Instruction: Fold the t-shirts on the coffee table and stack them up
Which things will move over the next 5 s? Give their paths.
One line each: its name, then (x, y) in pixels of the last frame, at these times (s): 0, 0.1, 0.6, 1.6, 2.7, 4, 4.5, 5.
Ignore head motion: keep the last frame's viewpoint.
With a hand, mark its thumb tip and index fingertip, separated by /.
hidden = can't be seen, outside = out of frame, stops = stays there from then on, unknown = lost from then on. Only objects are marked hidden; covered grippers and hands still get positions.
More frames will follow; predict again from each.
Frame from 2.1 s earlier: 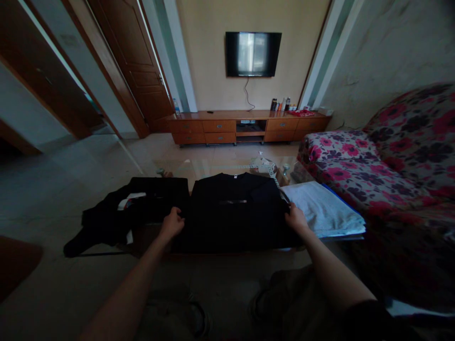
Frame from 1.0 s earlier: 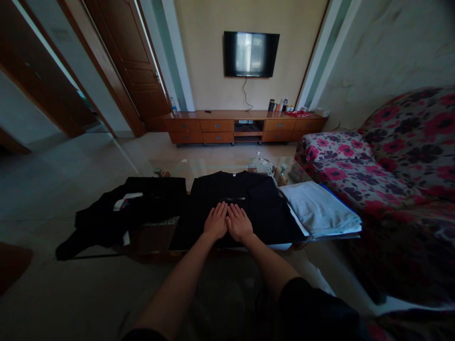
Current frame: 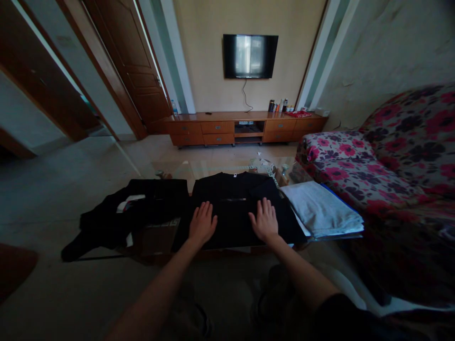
black t-shirt with small print: (235, 211) (235, 211) (235, 211) (235, 211) (235, 212) (237, 224) stops
left hand: (215, 218)/(214, 206) (228, 225)/(229, 211) (203, 229)/(201, 215) (201, 213)/(200, 204) (201, 184)/(201, 179) (179, 224)/(182, 221) (210, 239)/(221, 233) (218, 241)/(222, 234)
right hand: (251, 215)/(260, 203) (237, 224)/(241, 210) (272, 224)/(273, 210) (265, 206)/(273, 196) (266, 177)/(271, 174) (292, 219)/(288, 216) (267, 230)/(262, 227) (267, 236)/(262, 231)

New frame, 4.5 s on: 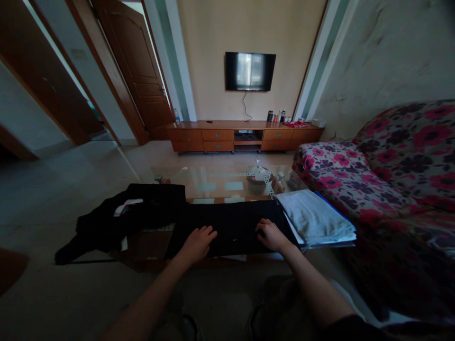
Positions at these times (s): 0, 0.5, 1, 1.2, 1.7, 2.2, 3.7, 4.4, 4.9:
left hand: (204, 244)/(216, 238) (213, 246)/(217, 239) (211, 249)/(217, 243) (211, 244)/(216, 241) (211, 250)/(215, 246) (211, 248)/(215, 245) (230, 218)/(231, 207) (198, 215)/(193, 205) (200, 215)/(198, 207)
right hand: (262, 236)/(256, 233) (261, 242)/(256, 237) (262, 247)/(257, 243) (260, 241)/(257, 239) (274, 218)/(280, 214) (281, 224)/(283, 225) (230, 215)/(232, 206) (258, 214)/(265, 203) (264, 212)/(271, 202)

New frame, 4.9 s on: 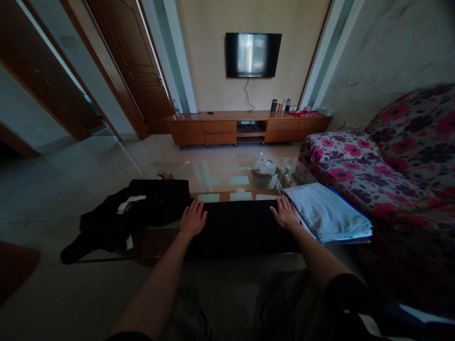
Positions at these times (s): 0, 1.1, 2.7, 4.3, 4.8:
black t-shirt with small print: (238, 228) (238, 228) (239, 230) (244, 214) (247, 224)
left hand: (206, 212)/(203, 203) (221, 215)/(215, 205) (194, 226)/(190, 226) unknown
right hand: (273, 208)/(280, 198) (259, 211)/(265, 200) unknown

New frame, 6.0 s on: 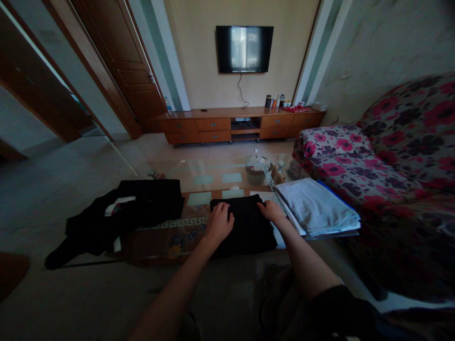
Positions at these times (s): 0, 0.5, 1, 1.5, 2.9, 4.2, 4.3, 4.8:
black t-shirt with small print: (242, 225) (226, 222) (226, 222) (226, 222) (226, 222) (226, 222) (219, 223) (220, 212)
left hand: (231, 213)/(230, 206) (235, 215)/(234, 201) (232, 214)/(225, 201) (228, 215)/(222, 204) (229, 212)/(224, 200) (231, 253)/(242, 229) (231, 252)/(242, 231) (221, 213)/(222, 205)
right hand: (259, 204)/(263, 209) (235, 211)/(234, 200) (242, 209)/(245, 197) (236, 213)/(243, 199) (231, 209)/(235, 197) (245, 215)/(252, 204) (248, 211)/(252, 203) (253, 223)/(250, 217)

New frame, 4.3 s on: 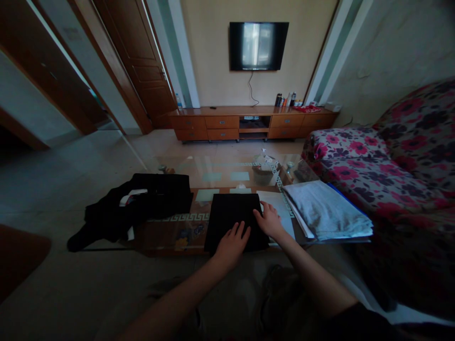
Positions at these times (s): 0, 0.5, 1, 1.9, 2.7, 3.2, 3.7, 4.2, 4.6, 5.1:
black t-shirt with small print: (235, 220) (237, 209) (246, 209) hidden hidden (329, 203) stops
left hand: (239, 249)/(250, 229) (230, 210)/(232, 202) (249, 228)/(257, 223) (258, 249)/(262, 245) (253, 254)/(255, 247) (241, 243)/(244, 236) (175, 207)/(169, 202) (161, 209)/(154, 202) (160, 208)/(156, 205) (153, 197)/(151, 197)
right hand: (257, 210)/(261, 203) (261, 222)/(258, 216) (256, 211)/(254, 207) unknown

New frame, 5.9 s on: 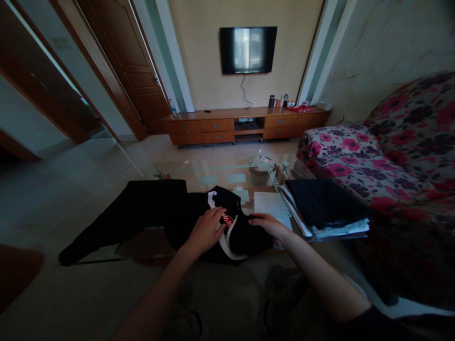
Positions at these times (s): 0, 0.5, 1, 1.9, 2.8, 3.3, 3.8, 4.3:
black "Remain free" t-shirt: (219, 224) (230, 225) (232, 226) (232, 236) (234, 234) (233, 233) (233, 243) hidden
left hand: (225, 226)/(229, 213) (223, 234)/(231, 214) (230, 235)/(241, 222) (225, 229)/(224, 216) (177, 213)/(176, 199) (199, 210)/(197, 200) (187, 208)/(188, 209) (69, 208)/(75, 186)
right hand: (249, 221)/(247, 217) (265, 209)/(269, 206) (263, 222)/(264, 219) (268, 205)/(268, 199) (265, 218)/(268, 210) (264, 211)/(271, 199) (279, 212)/(280, 210) (330, 191)/(323, 188)

